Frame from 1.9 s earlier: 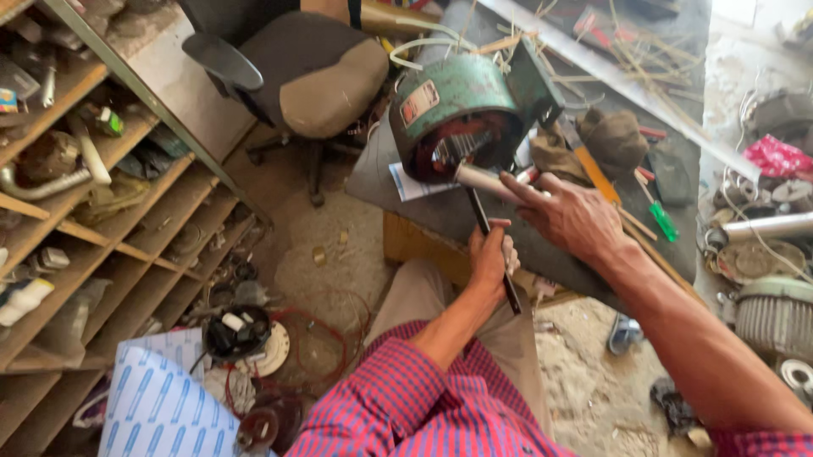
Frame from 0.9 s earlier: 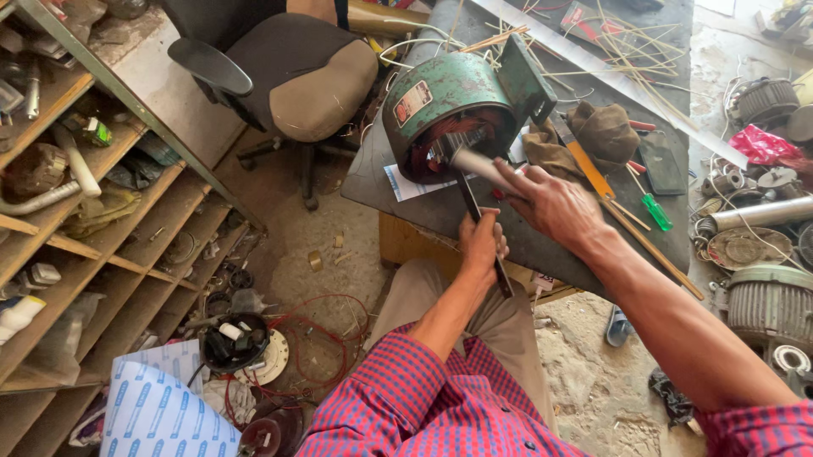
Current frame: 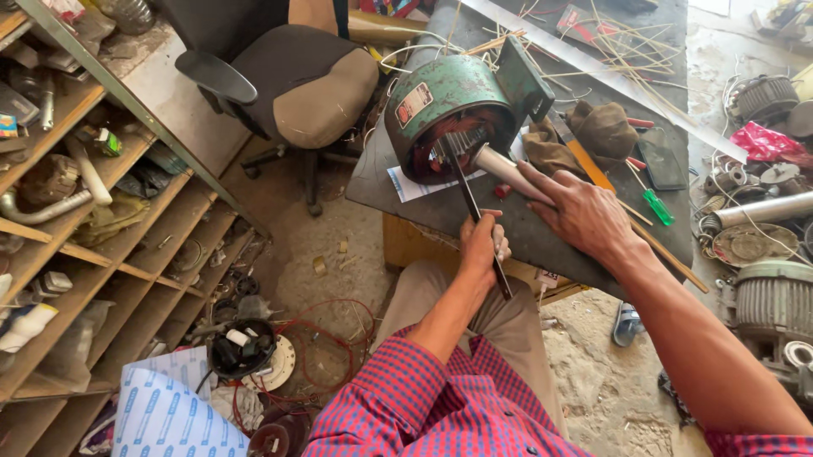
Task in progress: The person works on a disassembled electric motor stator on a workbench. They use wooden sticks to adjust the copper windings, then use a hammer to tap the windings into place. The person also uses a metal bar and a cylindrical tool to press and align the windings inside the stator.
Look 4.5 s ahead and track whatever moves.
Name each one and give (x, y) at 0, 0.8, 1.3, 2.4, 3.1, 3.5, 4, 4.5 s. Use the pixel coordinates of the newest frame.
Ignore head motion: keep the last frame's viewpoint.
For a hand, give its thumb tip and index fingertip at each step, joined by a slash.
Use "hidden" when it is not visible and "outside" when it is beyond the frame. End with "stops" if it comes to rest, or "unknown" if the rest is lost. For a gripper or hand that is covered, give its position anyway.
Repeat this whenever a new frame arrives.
shiny metal cylinder: (523, 182) (503, 179) (554, 201) (503, 177) (552, 178) (549, 182) (510, 162) (493, 171)
right hand: (530, 207)/(519, 159) (499, 202)/(492, 155) (561, 229)/(563, 179) (517, 199)/(501, 158) (562, 205)/(560, 157) (560, 211)/(557, 164) (519, 191)/(513, 140) (499, 196)/(486, 150)

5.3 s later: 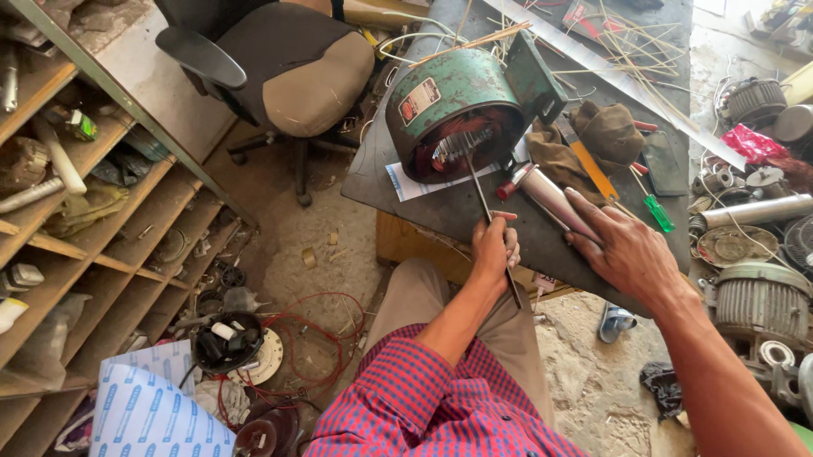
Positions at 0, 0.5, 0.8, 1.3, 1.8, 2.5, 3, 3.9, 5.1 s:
flat metal bar: (492, 227) (491, 227) (491, 226) (500, 218) (502, 210) (500, 214) (500, 216) (499, 222) (514, 212)
shiny metal cylinder: (558, 207) (538, 200) (509, 181) (563, 198) (545, 186) (521, 175) (518, 184) (501, 180) (575, 194)
left hand: (503, 222)/(511, 218) (503, 217)/(514, 214) (501, 212)/(513, 215) (516, 213)/(520, 213) (515, 204)/(523, 202) (514, 210)/(523, 208) (508, 198)/(519, 201) (509, 205)/(519, 209) (528, 199)/(533, 201)
right hand: (570, 238)/(571, 188) (543, 227)/(537, 175) (513, 206)/(506, 154) (570, 229)/(570, 174) (553, 216)/(547, 159) (539, 206)/(522, 156) (532, 205)/(514, 162) (517, 206)/(500, 159) (579, 224)/(578, 170)

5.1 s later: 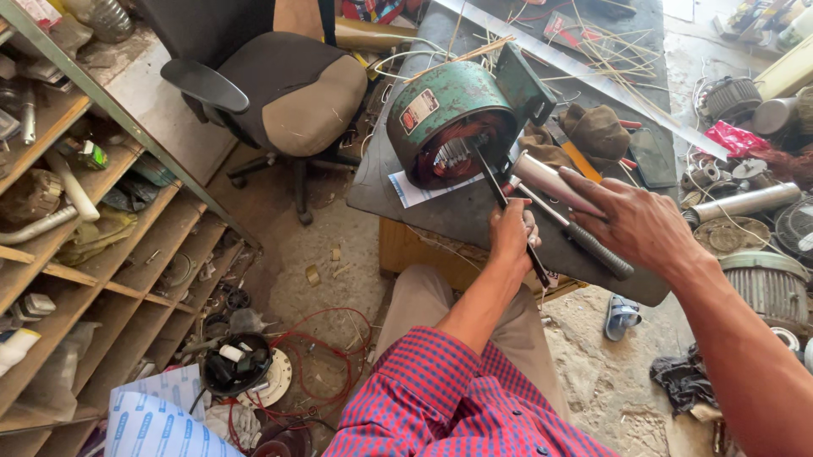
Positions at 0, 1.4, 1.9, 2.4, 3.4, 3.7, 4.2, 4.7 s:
flat metal bar: (509, 213) (506, 224) (505, 233) (506, 233) (502, 225) (503, 229) (517, 244) (493, 265)
shiny metal cylinder: (565, 190) (522, 179) (513, 189) (517, 185) (516, 180) (517, 182) (590, 256) (593, 322)
left hand: (522, 200)/(527, 202) (518, 215)/(527, 216) (518, 221)/(526, 221) (517, 227)/(527, 228) (511, 211)/(518, 214) (516, 219)/(521, 222) (534, 240)/(537, 242) (514, 269)/(507, 277)
right hand: (571, 219)/(567, 168) (531, 191)/(504, 152) (527, 205)/(502, 168) (524, 207)/(500, 167) (530, 199)/(507, 160) (523, 203)/(504, 162) (591, 286)/(597, 230) (592, 349)/(609, 311)

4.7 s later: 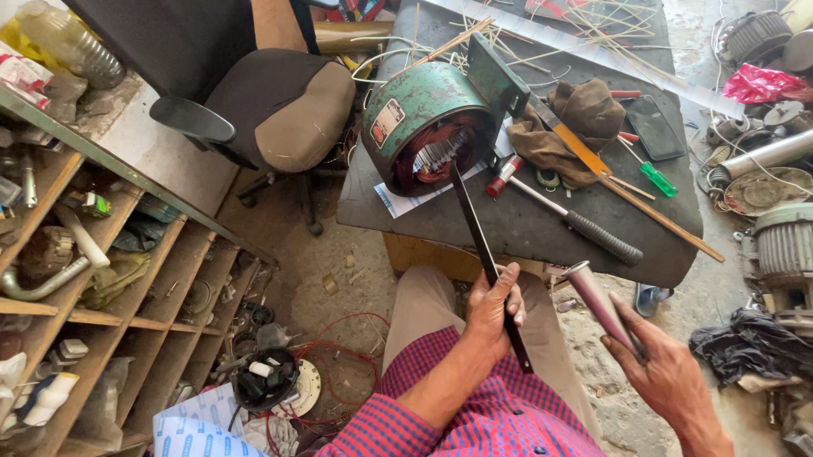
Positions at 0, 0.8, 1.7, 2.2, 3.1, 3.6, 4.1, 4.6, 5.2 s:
flat metal bar: (490, 267) (484, 256) (466, 221) (466, 225) (482, 235) stops
shiny metal cylinder: (603, 311) (585, 312) (565, 266) (484, 194) (554, 224) (569, 238) (552, 235) (545, 231) (491, 192)
left hand: (513, 269)/(507, 276) (504, 264)/(502, 258) (481, 218)/(486, 215) (481, 217)/(486, 219) (503, 242)/(503, 241) (499, 236)/(506, 238) (498, 236)/(500, 239) (499, 237)/(502, 239) (498, 228)/(503, 230)
right hand: (605, 340)/(620, 297) (590, 341)/(604, 302) (574, 297)/(579, 246) (498, 216)/(483, 170) (564, 252)/(565, 205) (574, 266)/(581, 220) (560, 268)/(566, 222) (551, 264)/(554, 215) (505, 216)/(489, 173)

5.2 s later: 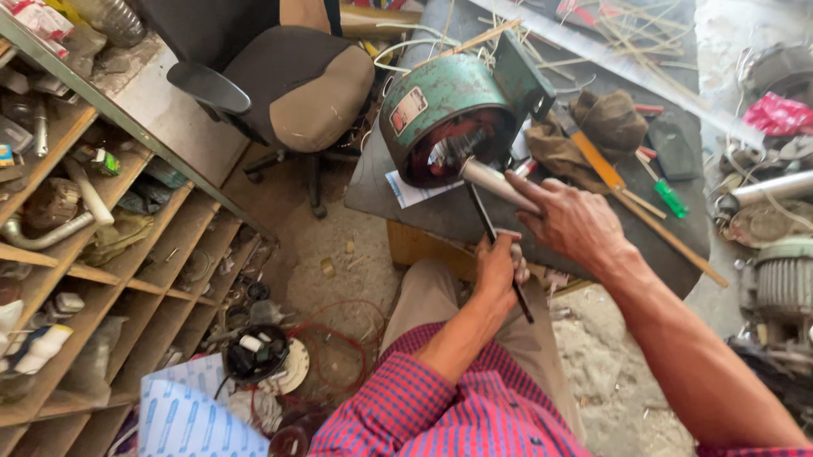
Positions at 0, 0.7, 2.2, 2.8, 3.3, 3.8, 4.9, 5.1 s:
flat metal bar: (493, 237) (488, 223) (549, 242) (564, 165) (565, 174) (557, 179) (533, 185) (541, 182)
shiny metal cylinder: (508, 190) (501, 179) (599, 199) (600, 212) stops
short wooden stick: (643, 204) (643, 204) (643, 204) (640, 197) (647, 208) (622, 226) (530, 218) (536, 200)
left hand: (510, 228)/(514, 231) (505, 216)/(507, 218) (545, 265)/(546, 251) (549, 191)/(529, 164) (552, 200)/(522, 160) (543, 225)/(527, 185) (446, 189)/(375, 153) (453, 177)/(376, 148)
right hand: (521, 217)/(511, 171) (511, 200)/(502, 155) (608, 232)/(619, 193) (659, 195)/(654, 185) (671, 213)/(666, 205) (646, 234)/(644, 221) (521, 243)/(542, 202) (541, 217)/(553, 186)

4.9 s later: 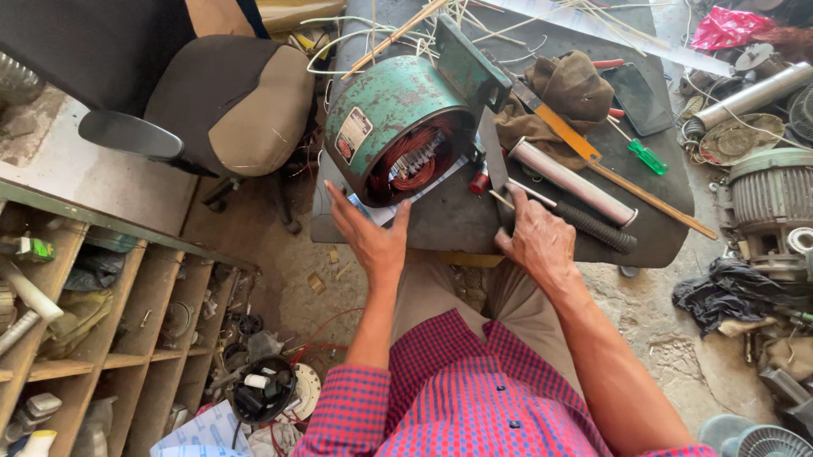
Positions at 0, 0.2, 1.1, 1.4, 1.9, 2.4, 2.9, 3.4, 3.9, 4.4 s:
short wooden stick: (503, 201) (504, 180) (412, 170) (411, 170) (409, 167) (411, 167) (420, 163) (432, 157) stops
left hand: (410, 200)/(324, 184) (414, 185)/(324, 177) (410, 182)/(329, 172) (409, 181)/(330, 170) (407, 184)/(330, 170) (401, 183)/(309, 129) (408, 176)/(320, 137) stops
right hand: (500, 231)/(511, 185) (514, 200)/(518, 166) (434, 195)/(416, 166) (432, 195)/(415, 166) (430, 198)/(413, 167) (426, 198)/(413, 167) (439, 181)/(421, 156) (449, 179)/(434, 157) (442, 180)/(428, 154) (444, 180)/(427, 155)

